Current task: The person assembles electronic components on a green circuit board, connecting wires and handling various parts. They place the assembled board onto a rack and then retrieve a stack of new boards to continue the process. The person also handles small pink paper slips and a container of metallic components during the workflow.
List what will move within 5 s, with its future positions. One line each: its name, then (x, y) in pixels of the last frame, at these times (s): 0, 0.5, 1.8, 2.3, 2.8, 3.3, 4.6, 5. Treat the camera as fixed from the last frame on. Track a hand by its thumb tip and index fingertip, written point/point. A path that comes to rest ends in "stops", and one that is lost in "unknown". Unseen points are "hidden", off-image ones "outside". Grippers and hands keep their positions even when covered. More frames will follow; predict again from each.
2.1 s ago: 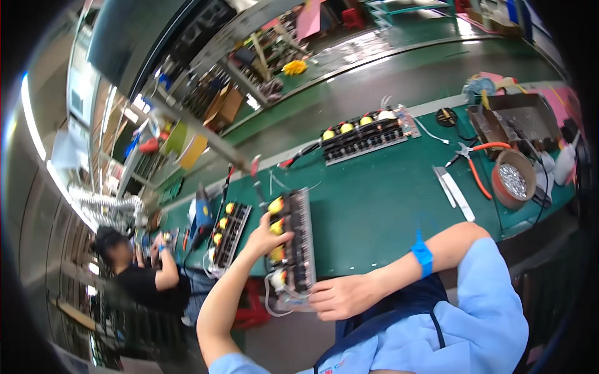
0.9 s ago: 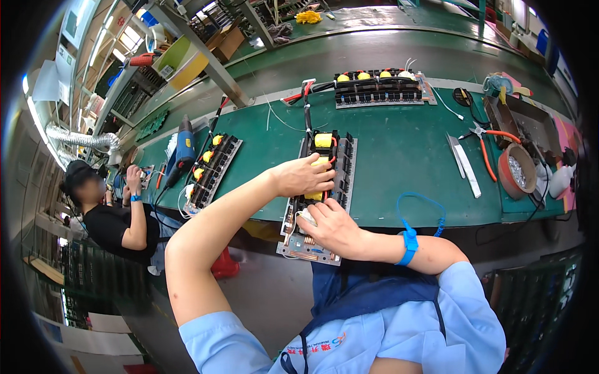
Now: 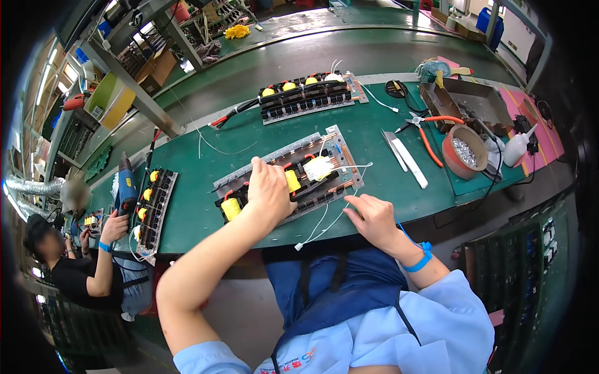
green circuit board with yellow transformers and wires: (288, 181) (292, 187) (291, 192) (291, 192) (289, 189) (296, 191) (291, 196) (299, 192)
left hand: (291, 205)/(270, 175) (305, 212)/(284, 183) (308, 219)/(286, 194) (306, 219)/(286, 193) (304, 215)/(286, 188) (304, 199)/(291, 169) (233, 232)/(231, 188) (231, 224)/(228, 196)
right hand: (348, 213)/(350, 202) (346, 213)/(343, 207) (351, 218)/(353, 218) (350, 218)/(349, 215) (367, 242)/(372, 237) (367, 201)/(366, 193) (379, 172)/(376, 167) (377, 173)/(375, 168)

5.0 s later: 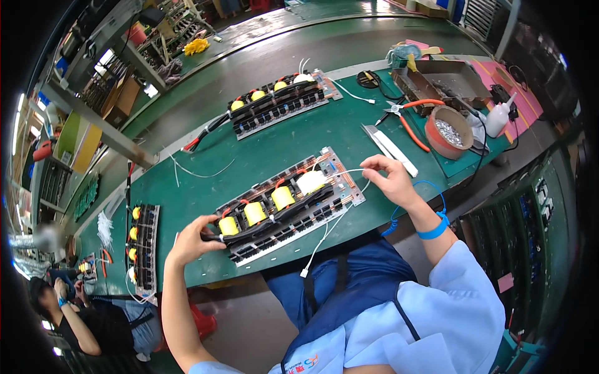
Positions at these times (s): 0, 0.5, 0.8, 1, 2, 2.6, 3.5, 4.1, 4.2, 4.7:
green circuit board with yellow transformers and wires: (288, 206) (286, 205) (286, 202) (279, 204) (275, 221) (276, 227) (276, 214) (288, 209) (291, 212) (288, 217)
left hand: (224, 250)/(215, 221) (229, 250)/(219, 215) (226, 252)/(220, 219) (223, 256)/(218, 226) (229, 266)/(222, 247) (233, 270)/(227, 253) (225, 260)/(222, 248) (219, 290)/(221, 273) (221, 297)/(226, 284) (225, 271)/(208, 258)
right hand: (365, 172)/(363, 166) (360, 248)/(349, 242) (360, 263)/(344, 252) (365, 198)/(361, 185) (351, 165)/(345, 162) (280, 227)/(268, 217) (346, 175)/(342, 172) (369, 159)/(369, 156) (372, 162)/(373, 159) (352, 164)/(351, 157)

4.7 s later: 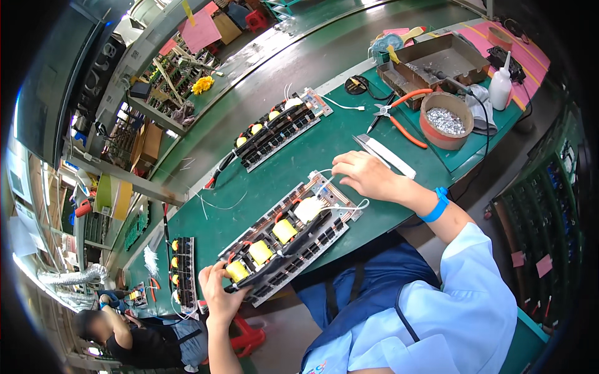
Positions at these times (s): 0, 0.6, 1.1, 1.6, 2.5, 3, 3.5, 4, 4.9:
green circuit board with yellow transformers and wires: (288, 238) (293, 236) (297, 233) (293, 231) (314, 260) (305, 226) (309, 215) (310, 215) (309, 210)
left hand: (246, 288)/(228, 278) (290, 256)/(276, 225) (293, 251)/(282, 220) (289, 249)/(275, 222) (301, 265)/(313, 239) (285, 193)/(304, 205) (297, 209)/(292, 202) (295, 206)/(289, 196) (294, 196)/(282, 189)
right hand: (343, 180)/(339, 174) (365, 216)/(365, 212) (371, 228)/(373, 225) (370, 229)/(372, 226) (375, 183)/(368, 185) (392, 174)/(386, 181) (382, 186)/(378, 183) (377, 196)/(374, 188) (380, 196)/(375, 186)

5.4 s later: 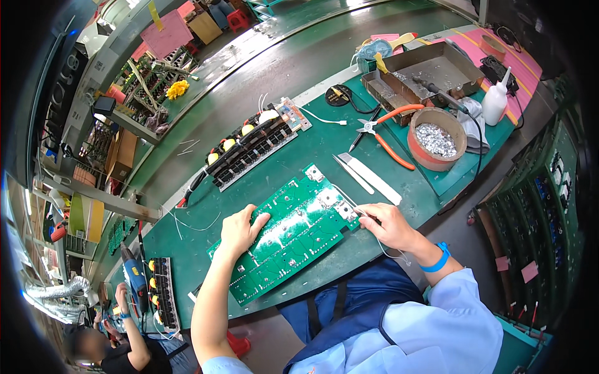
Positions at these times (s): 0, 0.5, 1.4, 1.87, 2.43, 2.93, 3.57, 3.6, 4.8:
left hand: (268, 216)/(255, 213) (213, 243)/(203, 231) (229, 263)/(213, 250) (233, 265)/(213, 252) (233, 263)/(214, 250) (238, 275)/(210, 263) (228, 256)/(216, 245) (228, 256)/(217, 245) (243, 255)/(235, 242)
right hand: (362, 220)/(357, 210) (360, 222)/(356, 212) (362, 218)/(366, 221) (364, 218)/(368, 222) (363, 222)/(369, 220) (364, 226)/(370, 222) (366, 218)/(370, 220) (366, 218)/(370, 220) (370, 216)/(377, 222)

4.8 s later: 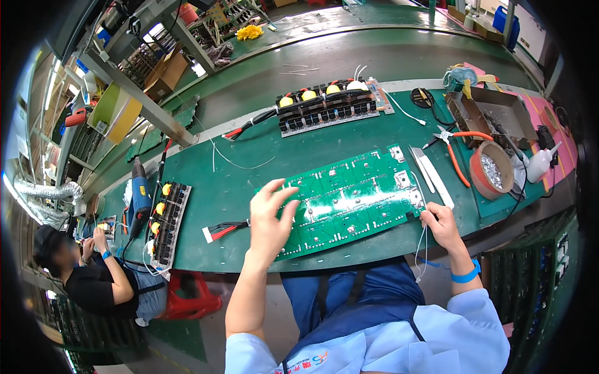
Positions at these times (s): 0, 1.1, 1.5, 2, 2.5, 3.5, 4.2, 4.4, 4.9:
left hand: (295, 207)/(293, 190) (233, 186)/(242, 183) (252, 194)/(264, 185) (254, 198)/(263, 187) (256, 193)/(265, 186) (256, 188)/(263, 183) (253, 189)/(261, 184) stops

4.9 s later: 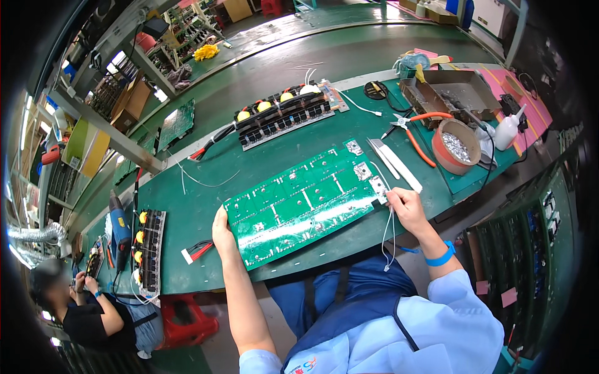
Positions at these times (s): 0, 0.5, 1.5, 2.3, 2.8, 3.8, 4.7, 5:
green circuit board with yellow transformers and wires: (304, 206) (305, 206) (305, 218) (300, 222) (300, 227) (305, 219) (306, 238) (310, 239)
left hand: (221, 208)/(230, 199) (223, 200)/(236, 204) (217, 227)/(234, 219) (215, 239)/(235, 223) (211, 244)/(236, 220) (221, 229)/(235, 214) (301, 220)/(299, 196) (324, 229)/(321, 199)
right hand: (388, 193)/(389, 205) (370, 206)/(371, 183) (369, 174)/(371, 156) (342, 218)/(338, 199) (350, 200)/(347, 177) (368, 142)/(359, 152) (399, 191)/(386, 180) (412, 195)/(391, 186)

